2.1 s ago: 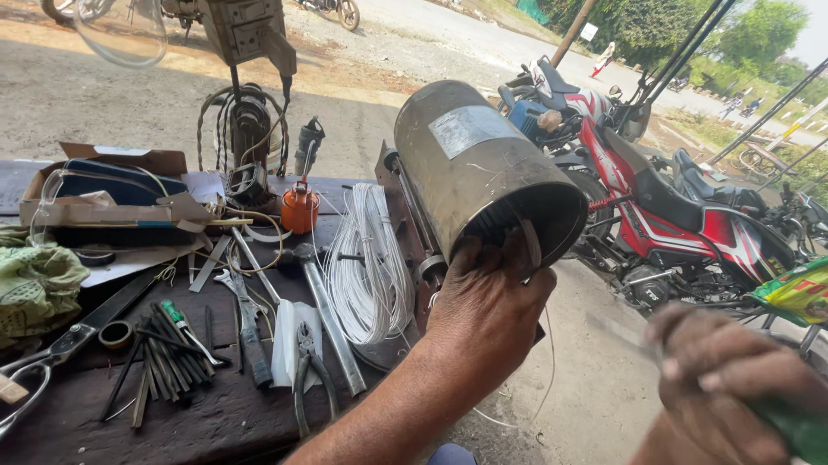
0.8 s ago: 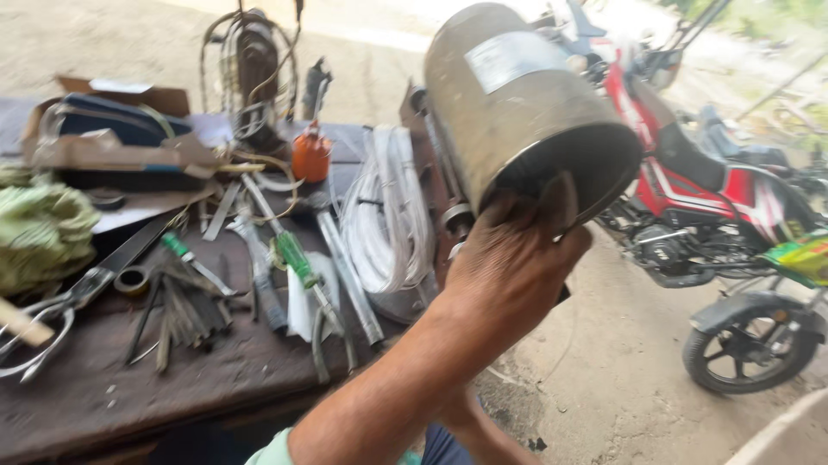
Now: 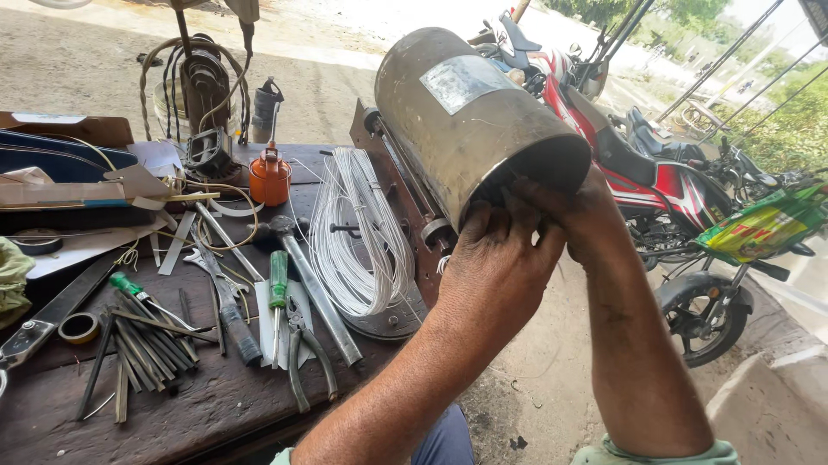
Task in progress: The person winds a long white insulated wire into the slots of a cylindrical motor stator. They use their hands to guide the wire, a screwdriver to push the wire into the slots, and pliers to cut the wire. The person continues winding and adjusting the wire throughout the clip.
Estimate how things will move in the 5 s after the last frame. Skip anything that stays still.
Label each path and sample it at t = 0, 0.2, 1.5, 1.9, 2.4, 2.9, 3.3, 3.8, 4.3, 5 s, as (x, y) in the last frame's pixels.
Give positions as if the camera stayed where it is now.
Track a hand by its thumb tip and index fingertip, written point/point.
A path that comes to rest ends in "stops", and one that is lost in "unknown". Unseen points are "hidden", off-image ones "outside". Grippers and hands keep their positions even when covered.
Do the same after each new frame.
cylindrical motor stator: (479, 129) (480, 130) (487, 134) (492, 126) (480, 125) (464, 123) (457, 127) (455, 127) (461, 130) (463, 129)
white wire winding: (514, 203) (514, 202) (525, 213) (530, 213) (500, 218) (463, 225) (473, 227) (489, 227) (481, 227) (485, 216)
thin black wedge strip: hidden hidden hidden hidden hidden (62, 248) (249, 229) (503, 203) (496, 191) (481, 201)
left hand: (529, 255)/(543, 224) (528, 258)/(545, 221) (546, 287)/(560, 242) (528, 318)/(533, 288) (141, 338)/(142, 310) (106, 263)/(73, 238) (461, 225)/(455, 177) (492, 216)/(506, 201) (462, 221)/(481, 200) (480, 243)/(488, 231)
right hand: (526, 184)/(524, 159) (525, 193)/(523, 172) (542, 199)/(548, 172) (547, 180)/(553, 158) unknown

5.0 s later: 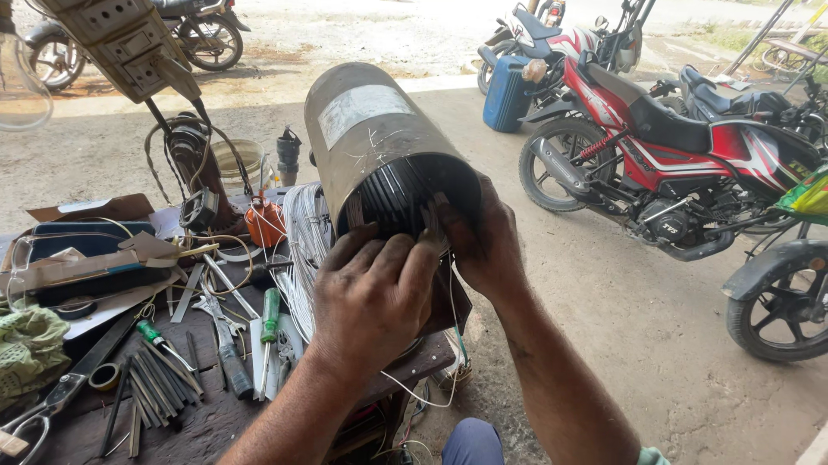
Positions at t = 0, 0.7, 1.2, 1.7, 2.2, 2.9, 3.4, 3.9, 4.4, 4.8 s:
white wire winding: (432, 232) (431, 237) (437, 242) (443, 227) (434, 216) (445, 216) stops
thin black wedge strip: (433, 217) (440, 212) (470, 215) (503, 219) (540, 224) (489, 211) (483, 211) (488, 207) stops
left hand: (423, 261)/(427, 248) (425, 264)/(433, 247) (428, 258)/(430, 235) (467, 287)/(416, 213) (463, 273)/(455, 231) (473, 268)/(470, 236) (474, 268)/(475, 237) (473, 271)/(487, 238) (464, 268)/(486, 250) (487, 271)/(495, 260)
right hand: (447, 203)/(448, 173) (448, 202)/(468, 168) (450, 222)/(433, 194) (468, 219)/(467, 195) (534, 245)/(537, 218) (503, 234)/(495, 208) (501, 232)/(491, 205) (512, 233)/(503, 200) (505, 222)/(501, 197) (505, 217)/(506, 197)

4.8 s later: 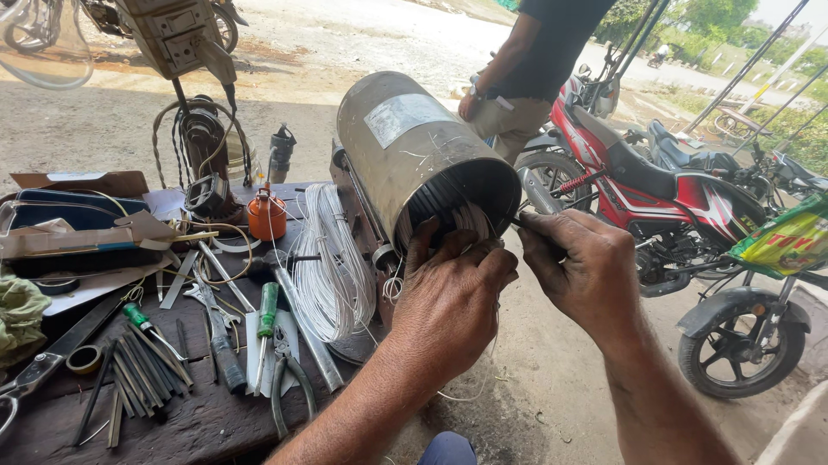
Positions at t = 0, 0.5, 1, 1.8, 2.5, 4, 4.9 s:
white wire winding: (468, 222) (466, 225) (465, 222) (466, 223) (464, 226) (463, 234) (438, 259)
thin black wedge strip: (505, 217) (496, 218) (496, 219) (494, 220) (484, 213) hidden hidden
left hand: (500, 282)/(507, 273) (490, 284)/(507, 274) (493, 284)/(506, 273) (488, 285)/(510, 271) (489, 297)/(497, 281) (493, 299)/(483, 286) (457, 349)/(458, 343)
right hand: (520, 233)/(524, 214) (520, 247)/(516, 220) (521, 252)/(515, 220) (523, 257)/(509, 221) (508, 261)/(494, 222) (500, 199)/(527, 126) unknown

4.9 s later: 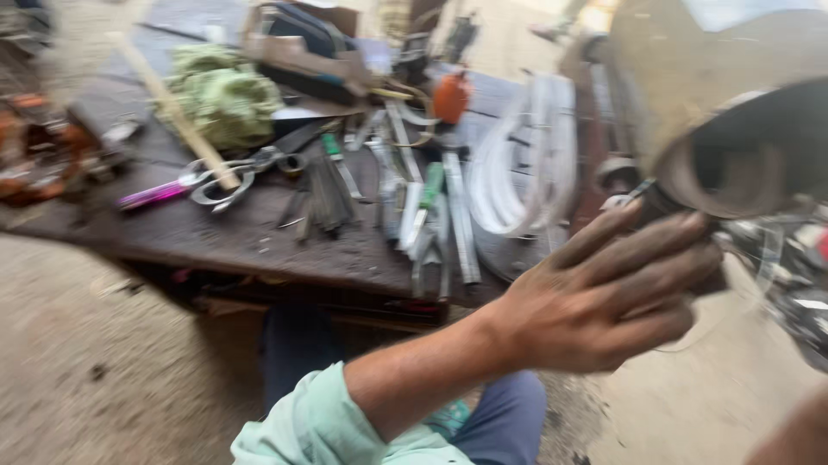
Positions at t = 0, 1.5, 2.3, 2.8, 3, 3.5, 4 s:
cylindrical motor stator: (724, 97) (724, 97) (708, 57) (712, 65) (717, 67) stops
thin black wedge strip: hidden (610, 301) (681, 140) (676, 143) (674, 146) (673, 152) (642, 150)
left hand: (638, 295)/(649, 288) (546, 267)/(588, 241) (592, 113)/(607, 15) (584, 99)/(600, 17) (588, 103)/(605, 20) (601, 99)/(607, 26) (604, 99)/(609, 32)

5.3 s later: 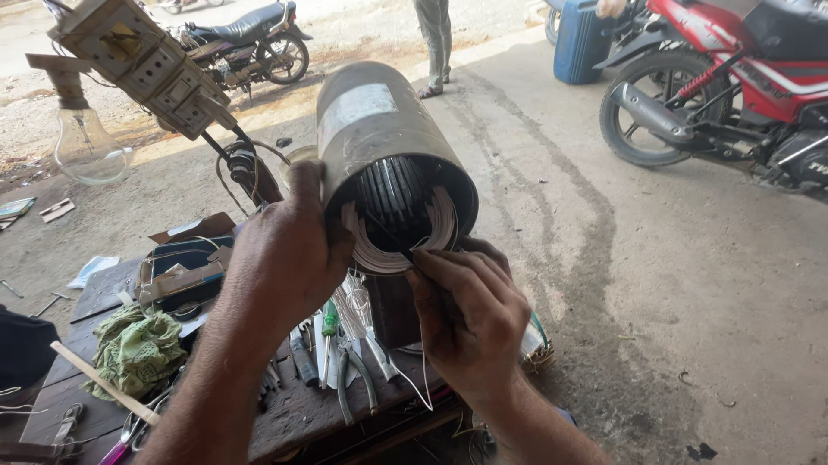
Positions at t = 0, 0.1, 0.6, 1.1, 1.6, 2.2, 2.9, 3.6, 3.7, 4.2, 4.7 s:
white wire winding: (386, 261) (386, 261) (386, 261) (386, 261) (386, 261) (386, 261) (386, 261) (386, 261) (386, 261) (401, 262) (422, 255)
thin black wedge strip: (395, 243) (390, 237) (391, 237) (380, 223) (378, 232) (387, 234) (370, 248) (458, 134) (461, 134) (431, 100) (422, 106)
left hand: (348, 223)/(319, 179) (340, 224)/(315, 177) (333, 234)/(308, 162) (334, 222)/(303, 164) (340, 231)/(294, 172) (328, 227)/(300, 180) (336, 221)/(306, 174) (362, 212)/(327, 171) (363, 209)/(333, 171) (395, 236)/(322, 203) (419, 306)/(406, 261)
right hand: (411, 267)/(418, 254) (410, 267)/(417, 256) (407, 254)/(417, 253) (407, 241)/(409, 244) (406, 252)/(407, 253) (404, 271)/(414, 265) (386, 288)/(398, 278) (478, 187)/(494, 159) (467, 179)/(474, 159) (443, 170)/(447, 125) (423, 168)/(429, 128)

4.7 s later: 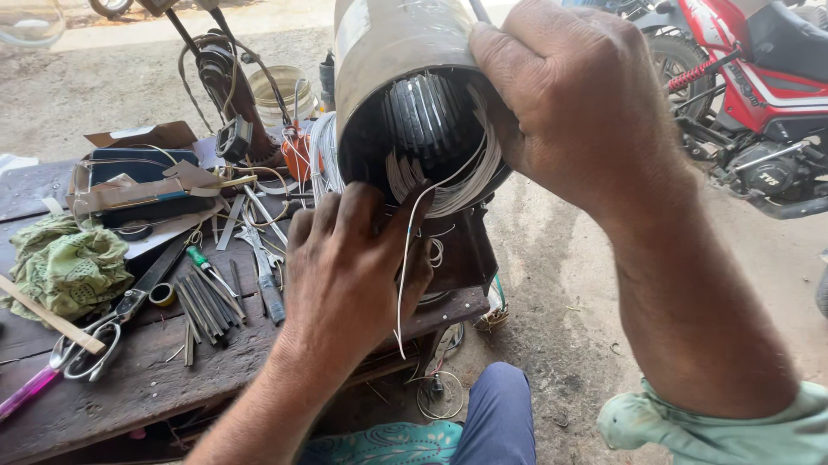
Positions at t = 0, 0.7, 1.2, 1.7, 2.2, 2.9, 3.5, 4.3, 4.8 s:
cylindrical motor stator: (417, 84) (412, 79) (428, 78) (436, 70) (441, 75) (436, 74) (440, 74) stops
white wire winding: (453, 196) (435, 200) (437, 200) (474, 179) (471, 190) (455, 196) (486, 178) (489, 180) (491, 183)
thin black wedge strip: (480, 13) (461, 13) (427, 122) (398, 214) (493, 173) (442, 172) (447, 176) (449, 177) (443, 181)
left hand: (417, 254)/(412, 204) (394, 216)/(380, 170) (418, 215)/(399, 188) (440, 222)/(418, 208) (452, 221)/(424, 192) (432, 215)/(416, 194) (446, 218)/(421, 210) (454, 217)/(430, 213) (451, 225)/(430, 216)
right hand: (461, 95)/(482, 44) (463, 78)/(479, 49) (469, 205)/(466, 196) (474, 257)/(457, 245) (548, 214)/(536, 207) (477, 208)/(477, 178) (463, 216)/(475, 188) (472, 213)/(476, 195) (465, 210)/(472, 199)

